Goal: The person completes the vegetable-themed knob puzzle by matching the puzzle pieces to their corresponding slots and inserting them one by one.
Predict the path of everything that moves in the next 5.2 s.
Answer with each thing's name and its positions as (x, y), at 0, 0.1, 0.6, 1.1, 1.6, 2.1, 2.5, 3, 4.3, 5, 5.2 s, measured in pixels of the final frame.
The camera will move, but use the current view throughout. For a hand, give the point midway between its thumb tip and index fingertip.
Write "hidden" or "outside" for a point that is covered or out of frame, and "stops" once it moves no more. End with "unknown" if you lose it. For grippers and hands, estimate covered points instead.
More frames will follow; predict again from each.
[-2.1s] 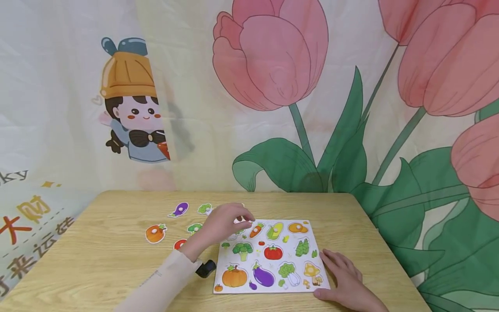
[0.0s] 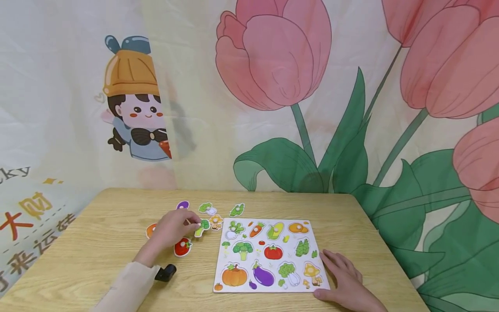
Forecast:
green broccoli puzzle piece: (202, 227) (204, 229) (216, 240) (236, 246) (243, 248) stops
left hand: (189, 224) (191, 226) (202, 237) (221, 242) (229, 244) (230, 244) (231, 245) (231, 245) (227, 239) (211, 238) (201, 238)

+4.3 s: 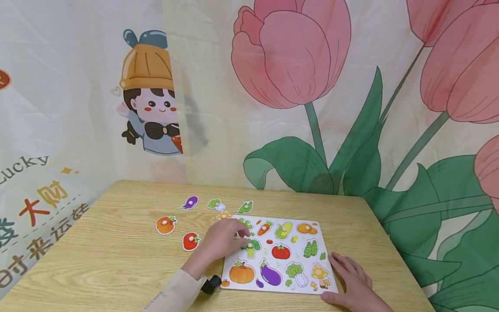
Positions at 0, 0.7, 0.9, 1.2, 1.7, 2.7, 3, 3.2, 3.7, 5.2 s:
red tomato puzzle piece: (191, 241) (191, 241) (191, 241) (191, 241) (191, 241) (193, 244) (194, 246) (195, 246) (198, 242) (255, 241)
left hand: (236, 236) (219, 235) (210, 234) (196, 233) (182, 232) (183, 237) (185, 238) (185, 238) (187, 236) (241, 236)

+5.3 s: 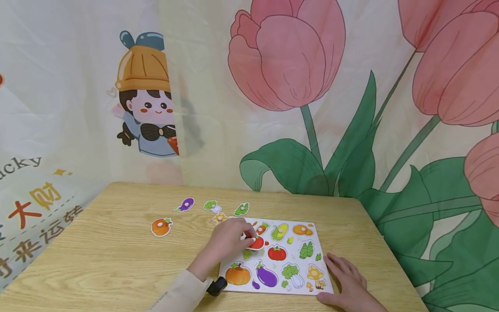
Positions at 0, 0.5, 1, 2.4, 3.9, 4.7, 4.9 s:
red tomato puzzle piece: (256, 243) (273, 246) (278, 252) stops
left hand: (241, 238) (258, 242) (264, 246) (264, 250) (264, 249) (254, 233) (249, 225)

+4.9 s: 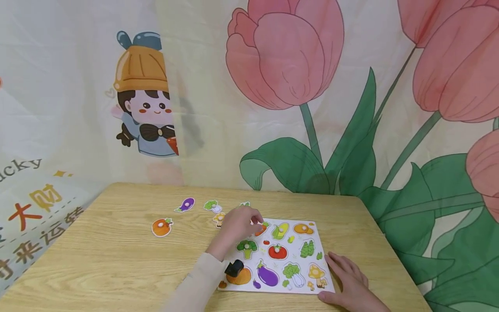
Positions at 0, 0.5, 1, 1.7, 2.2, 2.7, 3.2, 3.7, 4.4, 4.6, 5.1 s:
green pea pod puzzle piece: (245, 205) (245, 205) (245, 205) (245, 205) (243, 207) (244, 207) (243, 206) (251, 204) (261, 213) (266, 217) (274, 225)
left hand: (249, 224) (241, 210) (237, 206) (234, 205) (232, 207) (232, 206) (232, 204) (239, 203) (249, 212) (253, 216) (261, 224)

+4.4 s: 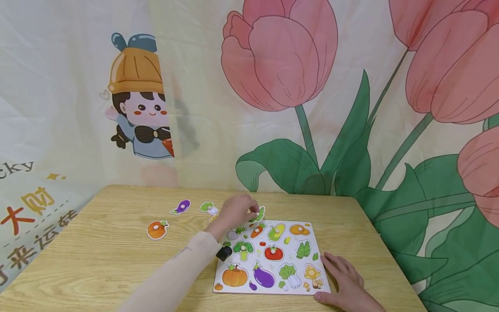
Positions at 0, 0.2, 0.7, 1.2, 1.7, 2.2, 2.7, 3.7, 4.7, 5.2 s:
green pea pod puzzle piece: (257, 214) (262, 218) (270, 226) (277, 232) (287, 238) (293, 243) (301, 248) stops
left hand: (245, 214) (249, 217) (257, 225) (265, 231) (273, 236) (280, 241) (286, 246) (291, 247) (289, 244) (273, 231)

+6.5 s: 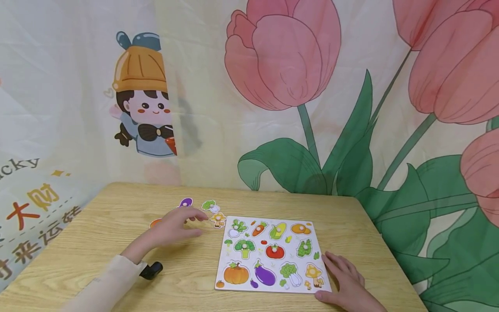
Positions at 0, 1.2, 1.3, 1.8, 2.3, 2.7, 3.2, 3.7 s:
orange pumpkin puzzle piece: (156, 224) (156, 224) (160, 228) (160, 228) (162, 227) (174, 232) (197, 245) (214, 257)
left hand: (194, 224) (151, 223) (151, 223) (152, 224) (152, 222) (164, 228) (184, 240) (202, 252)

